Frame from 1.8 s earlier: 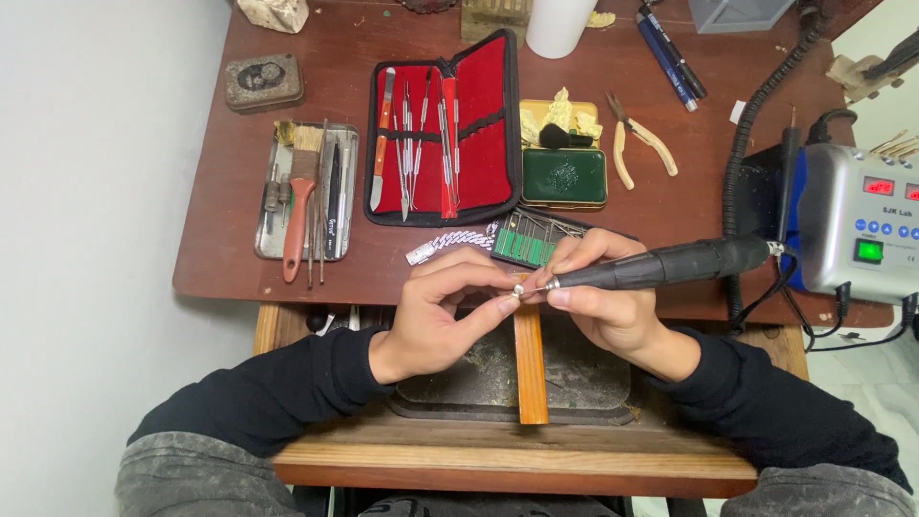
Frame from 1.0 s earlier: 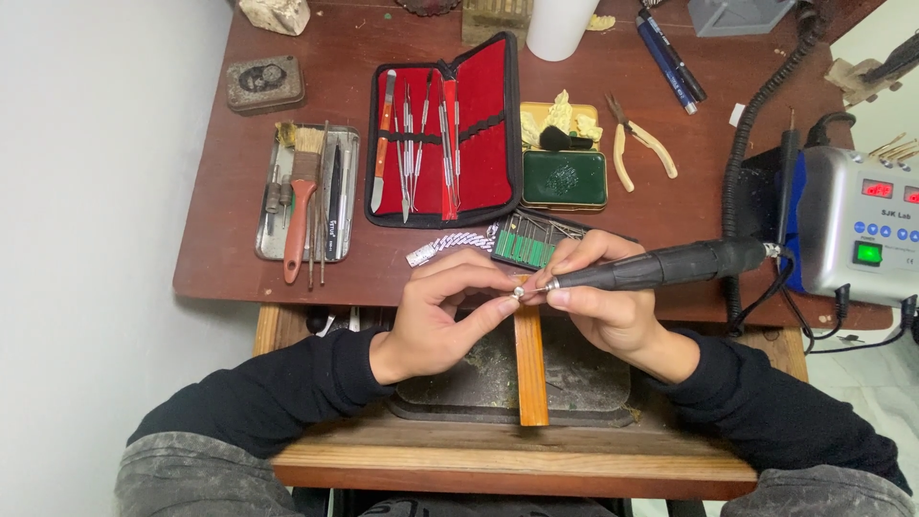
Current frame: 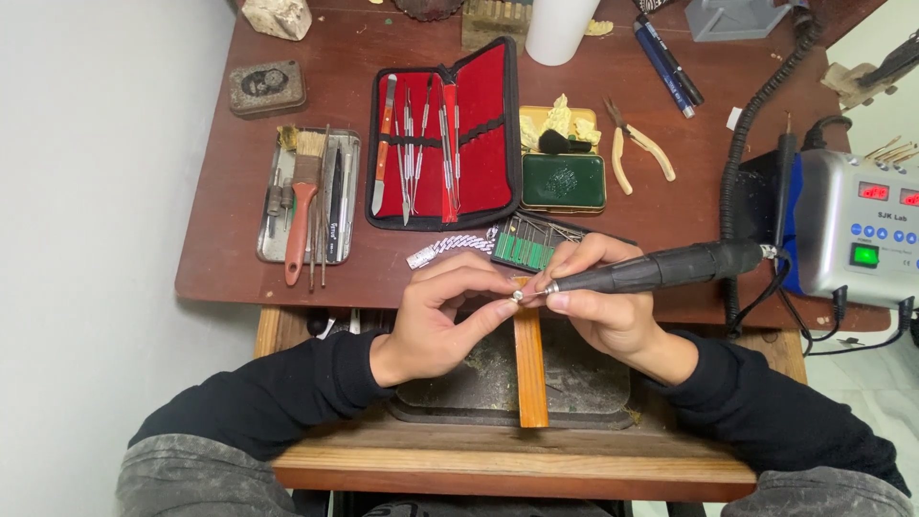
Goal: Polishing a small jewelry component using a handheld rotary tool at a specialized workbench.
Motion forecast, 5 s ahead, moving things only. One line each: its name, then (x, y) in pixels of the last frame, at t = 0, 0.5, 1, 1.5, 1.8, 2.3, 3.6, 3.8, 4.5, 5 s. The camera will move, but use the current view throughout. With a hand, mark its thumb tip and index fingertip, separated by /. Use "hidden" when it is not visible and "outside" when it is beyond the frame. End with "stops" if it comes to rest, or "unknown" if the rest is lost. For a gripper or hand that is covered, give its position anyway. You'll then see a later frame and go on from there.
black rotary tool handpiece: (658, 270) (658, 270) (657, 271) (657, 271) (657, 270) (660, 266) (661, 294) (661, 292) (659, 292) (652, 292)
right hand: (551, 301)/(560, 279) (550, 301)/(559, 278) (550, 301)/(559, 279) (551, 301)/(560, 279) (551, 301)/(560, 279) (563, 294)/(569, 271) (539, 321)/(556, 293) (540, 320)/(555, 290) (537, 310)/(554, 282) (535, 305)/(552, 279)

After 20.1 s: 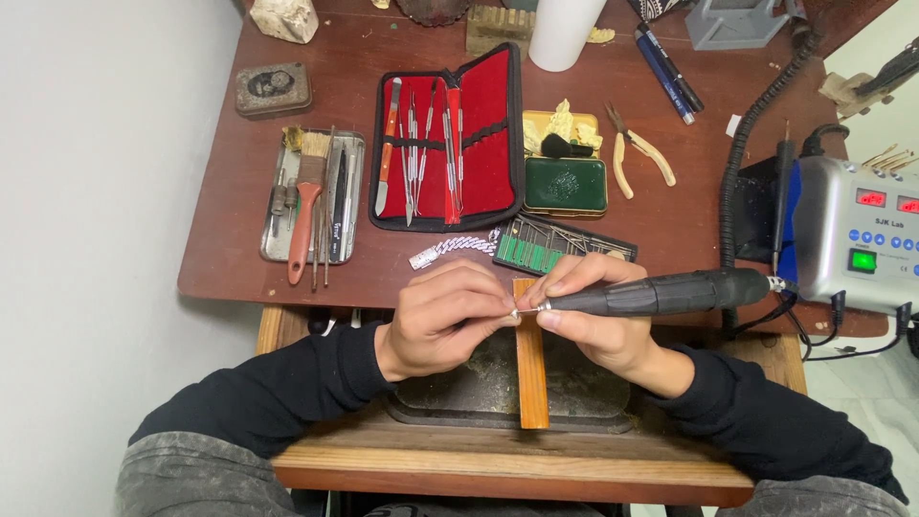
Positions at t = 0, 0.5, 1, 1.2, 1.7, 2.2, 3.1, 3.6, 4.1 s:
black rotary tool handpiece: (656, 294) (656, 294) (662, 286) (680, 294) (746, 344) (768, 354) (749, 345) (747, 343) (743, 340)
small silver jewelry piece: (514, 313) (515, 313) (515, 314) (516, 315) (570, 345) (597, 361) (585, 365) stops
left hand: (519, 312)/(513, 313) (518, 311)/(511, 315) (519, 315)/(514, 313) (519, 324)/(512, 317) (573, 357)/(568, 347) (581, 375)/(590, 355) (555, 371)/(578, 366) (581, 382)/(579, 360) (570, 378)/(574, 359)
right hand: (536, 320)/(552, 296) (537, 321)/(553, 297) (555, 320)/(566, 294) (570, 335)/(580, 303) (626, 403)/(639, 353) (663, 410)/(673, 364) (651, 404)/(654, 361) (648, 401)/(652, 358) (646, 399)/(648, 356)

